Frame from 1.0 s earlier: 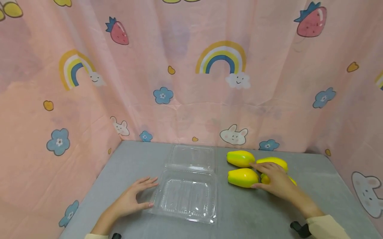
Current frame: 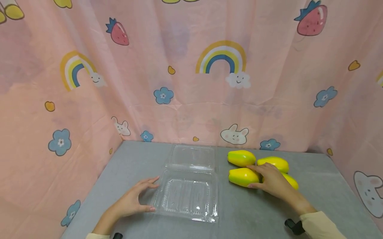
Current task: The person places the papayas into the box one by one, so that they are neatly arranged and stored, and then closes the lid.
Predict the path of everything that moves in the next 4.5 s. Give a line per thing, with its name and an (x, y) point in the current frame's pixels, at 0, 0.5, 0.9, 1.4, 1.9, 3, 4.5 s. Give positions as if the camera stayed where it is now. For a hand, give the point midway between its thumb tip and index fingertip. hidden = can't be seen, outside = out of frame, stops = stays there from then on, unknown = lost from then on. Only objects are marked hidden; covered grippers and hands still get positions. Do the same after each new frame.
yellow-green papaya: (244, 177) (243, 177) (241, 175) (234, 172) (225, 170) (199, 177) (174, 172)
right hand: (252, 175) (250, 174) (248, 173) (242, 170) (233, 168) (208, 176) (184, 170)

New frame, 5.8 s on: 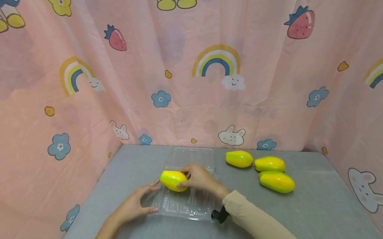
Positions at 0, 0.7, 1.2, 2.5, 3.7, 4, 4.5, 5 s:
right hand: (184, 179) (183, 179) (184, 181) (185, 181) (186, 180) (186, 181) (187, 181) (194, 176)

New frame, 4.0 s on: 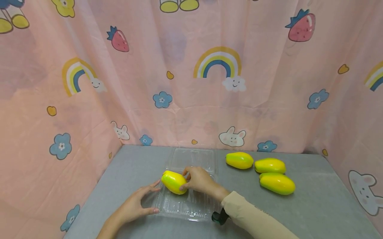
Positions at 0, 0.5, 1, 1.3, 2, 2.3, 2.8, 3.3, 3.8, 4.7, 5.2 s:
yellow-green papaya: (240, 160) (240, 160) (240, 160) (240, 160) (240, 160) (239, 160) (239, 160) (239, 161) (240, 161) (235, 161) (230, 161)
right hand: (187, 182) (187, 181) (195, 177) (206, 168) (243, 154) (245, 155) (244, 156) (245, 156) (246, 157) (241, 158) (237, 158)

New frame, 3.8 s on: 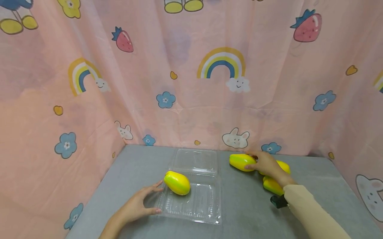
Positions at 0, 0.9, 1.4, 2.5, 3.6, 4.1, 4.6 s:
yellow-green papaya: (243, 163) (238, 162) (233, 162) (223, 166) (206, 175) (203, 179) (202, 181)
right hand: (249, 158) (244, 159) (240, 159) (230, 164) (214, 174) (211, 178) (211, 180)

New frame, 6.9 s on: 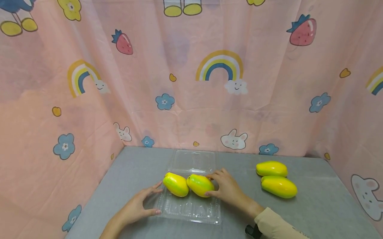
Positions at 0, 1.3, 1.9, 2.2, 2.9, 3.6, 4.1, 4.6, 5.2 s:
right hand: (210, 185) (212, 182) (219, 179) (228, 177) (252, 176) (274, 175) (285, 179) (287, 183) (288, 185)

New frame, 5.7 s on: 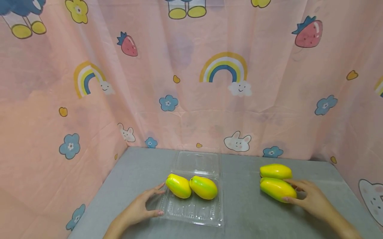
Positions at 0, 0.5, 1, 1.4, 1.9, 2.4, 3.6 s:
yellow-green papaya: (278, 190) (268, 187) (257, 186) (249, 185) (235, 187) (222, 191) (191, 195)
right hand: (287, 188) (276, 186) (265, 184) (256, 183) (243, 184) (231, 188) (201, 192)

